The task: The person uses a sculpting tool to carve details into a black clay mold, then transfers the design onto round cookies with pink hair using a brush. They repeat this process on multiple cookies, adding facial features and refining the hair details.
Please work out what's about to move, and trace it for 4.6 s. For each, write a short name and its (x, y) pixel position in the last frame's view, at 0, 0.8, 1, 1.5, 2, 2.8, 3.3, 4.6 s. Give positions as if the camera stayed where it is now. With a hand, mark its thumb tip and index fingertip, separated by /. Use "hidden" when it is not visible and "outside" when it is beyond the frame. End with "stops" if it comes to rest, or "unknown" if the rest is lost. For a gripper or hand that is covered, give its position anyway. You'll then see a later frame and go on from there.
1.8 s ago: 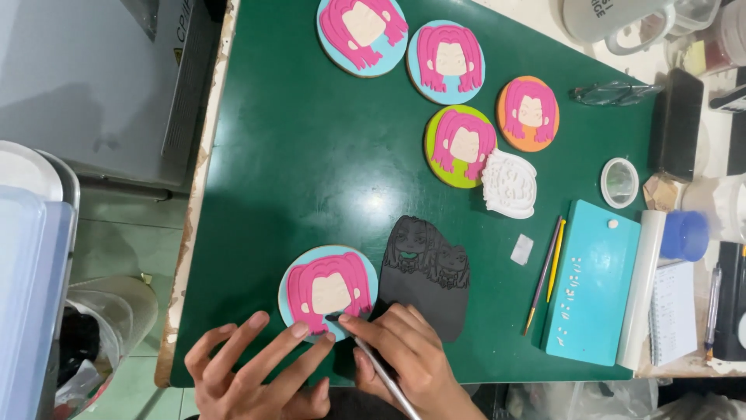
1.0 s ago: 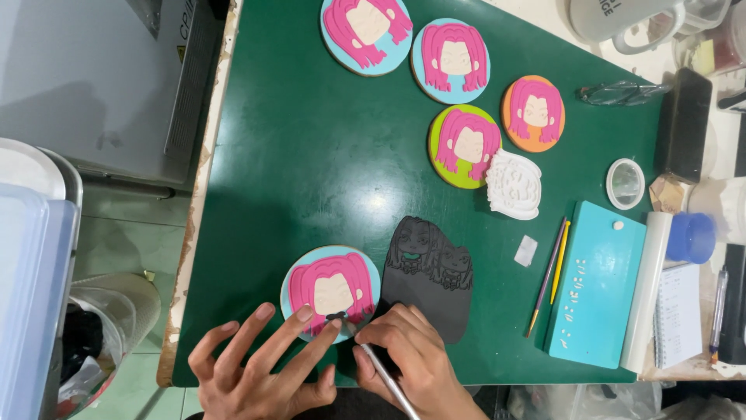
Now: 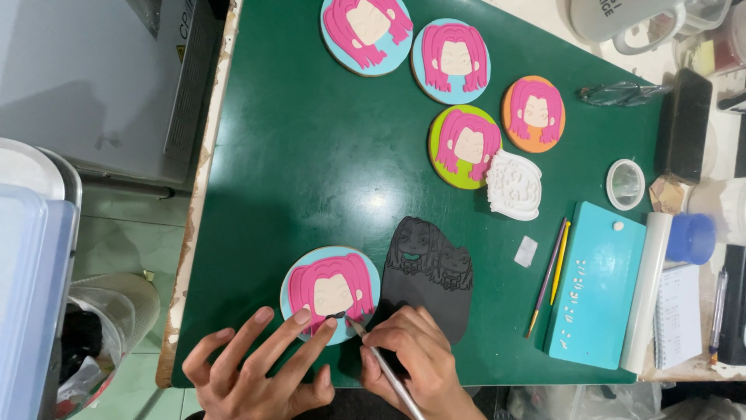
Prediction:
silver craft knife: (388, 372) (387, 371) (388, 371) (389, 372) (398, 369) outside outside (582, 357)
left hand: (328, 369)/(332, 322) (328, 371)/(331, 321) (328, 370)/(330, 326) (328, 371)/(332, 323) (329, 371)/(344, 321) (395, 407)/(386, 405) outside outside
right hand: (361, 347)/(367, 343) (359, 346)/(365, 343) (360, 346)/(366, 343) (364, 348)/(369, 345) (377, 341)/(378, 336) outside/(407, 418) (592, 375)/(541, 364) (568, 344)/(565, 343)

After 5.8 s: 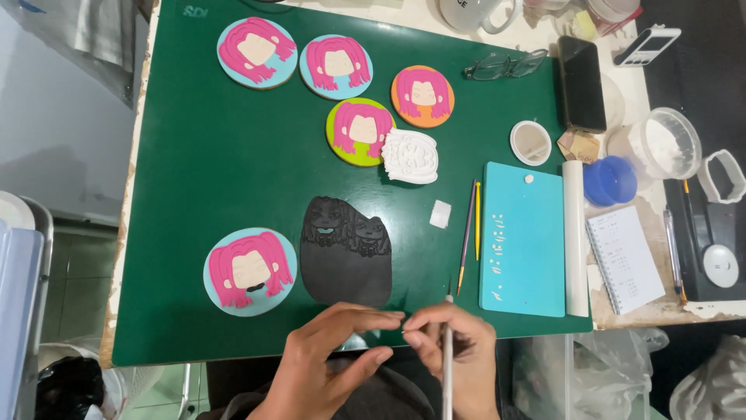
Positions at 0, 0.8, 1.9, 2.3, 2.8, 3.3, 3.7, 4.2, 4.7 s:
silver craft knife: (448, 359) (513, 323) (508, 308) (520, 239) (507, 227) (386, 287) (257, 315) (259, 310) (285, 306)
left hand: (387, 348)/(394, 321) (245, 317)/(241, 275) (247, 313)/(207, 246) (248, 313)/(201, 246) (248, 308)/(203, 245) (193, 344)/(207, 293) (197, 321)/(217, 306) (182, 332)/(214, 304) (219, 343)/(236, 296)
right hand: (409, 327)/(409, 327) (495, 285)/(497, 283) (498, 286)/(497, 284) (509, 225)/(506, 221) (506, 226)/(498, 222) (371, 278)/(371, 274) (245, 311)/(248, 305) (245, 307)/(243, 293) (268, 299)/(272, 293)

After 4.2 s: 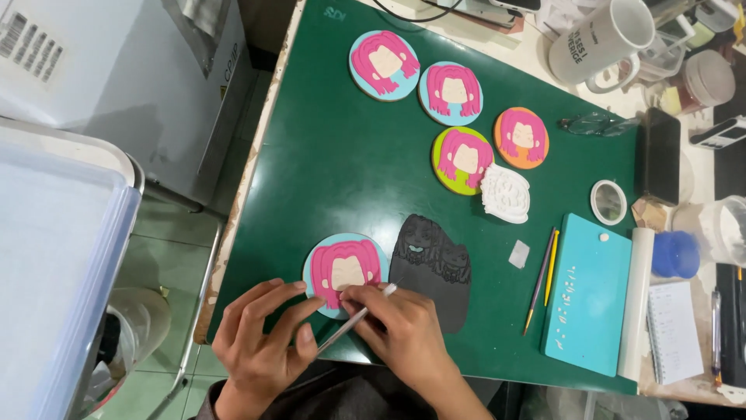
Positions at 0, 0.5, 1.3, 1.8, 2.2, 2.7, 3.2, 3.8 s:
silver craft knife: (359, 315) (384, 316) (448, 321) (494, 348) (616, 359) (542, 302) outside (733, 273)
purple paintbrush: (540, 281) (540, 281) (540, 281) (540, 281) (540, 281) (544, 261) outside outside
left hand: (307, 326)/(320, 300) (333, 343)/(344, 297) (333, 342)/(343, 299) (334, 340)/(342, 298) (332, 341)/(338, 300) (325, 340)/(332, 303) (318, 342)/(327, 310) (313, 346)/(318, 308)
right hand: (344, 308)/(347, 295) (367, 305)/(372, 300) (434, 302)/(448, 316) (471, 305)/(481, 337) (623, 310)/(583, 336) (535, 280)/(541, 285) outside outside/(745, 270)

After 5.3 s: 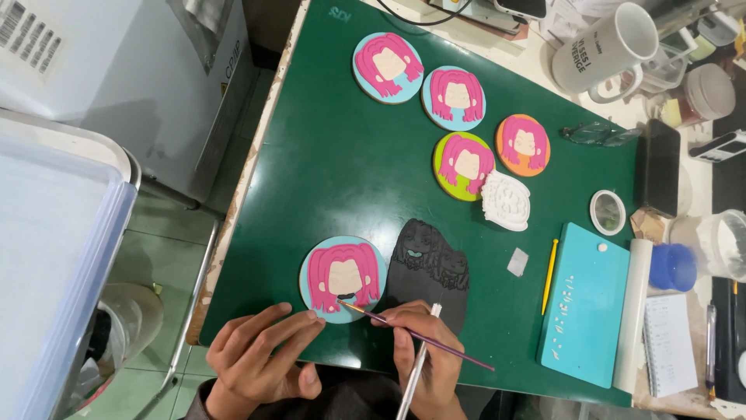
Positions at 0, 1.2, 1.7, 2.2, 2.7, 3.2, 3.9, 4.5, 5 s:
silver craft knife: (418, 359) (424, 362) (462, 363) (530, 324) (357, 346) (355, 346) (363, 341) (404, 339) (406, 339)
purple paintbrush: (417, 336) (425, 346) (466, 338) (498, 303) stops
left hand: (311, 372)/(322, 321) (317, 383)/(328, 321) (316, 370)/(331, 318) (318, 362)/(327, 318) (291, 338)/(288, 338) (283, 329)/(295, 334) (297, 325)/(320, 304) (327, 347)/(345, 307) (333, 342)/(343, 297)
right hand: (401, 327)/(390, 322) (403, 333)/(392, 329) (450, 331)/(438, 324) (513, 293)/(518, 297) (335, 312)/(340, 306) (335, 311)/(335, 308) (341, 308)/(340, 297) (387, 305)/(376, 296) (387, 305)/(376, 296)

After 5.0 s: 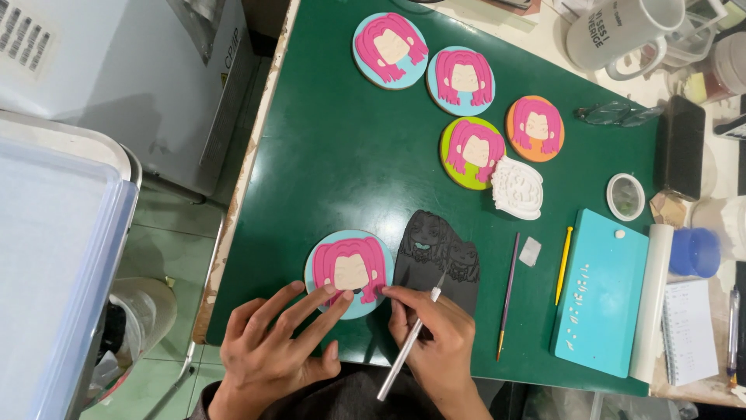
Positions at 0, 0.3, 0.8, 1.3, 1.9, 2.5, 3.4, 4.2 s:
silver craft knife: (414, 335) (414, 335) (604, 379) (624, 294) (611, 283) (398, 316) (388, 320) (427, 338)
left hand: (339, 340)/(349, 293) (337, 345)/(345, 300) (338, 343)/(348, 301) (333, 339)/(338, 298) (333, 342)/(338, 299) (334, 346)/(340, 304) (331, 348)/(338, 309) (336, 341)/(343, 304)
right hand: (394, 300)/(383, 292) (395, 300)/(385, 292) (598, 320)/(562, 335) (596, 269)/(596, 262) (592, 273)/(590, 272) (375, 298)/(376, 298) (378, 300)/(364, 289) (398, 311)/(380, 281)

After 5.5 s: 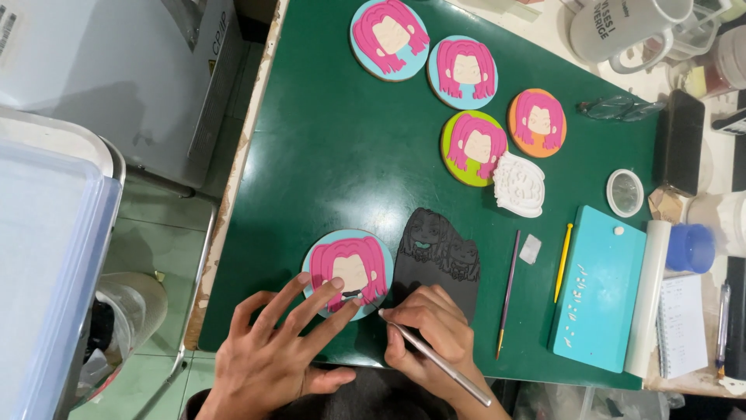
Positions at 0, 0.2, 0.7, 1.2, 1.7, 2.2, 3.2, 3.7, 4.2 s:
silver craft knife: (431, 354) (432, 353) (433, 353) (432, 353) (435, 354) (419, 344) (465, 358) (649, 324) (620, 290)
left hand: (363, 377)/(357, 300) (363, 372)/(356, 301) (363, 372)/(359, 299) (361, 367)/(359, 299) (362, 364)/(359, 298) (334, 369)/(332, 317) (346, 329)/(335, 289) (333, 311)/(315, 276) (338, 309)/(317, 277)
right hand: (386, 326)/(388, 322) (386, 325)/(387, 321) (388, 326)/(389, 320) (386, 325)/(387, 319) (391, 323)/(390, 318) (399, 329)/(373, 307) (448, 357)/(415, 312) (614, 296)/(612, 294) (584, 273)/(586, 269)

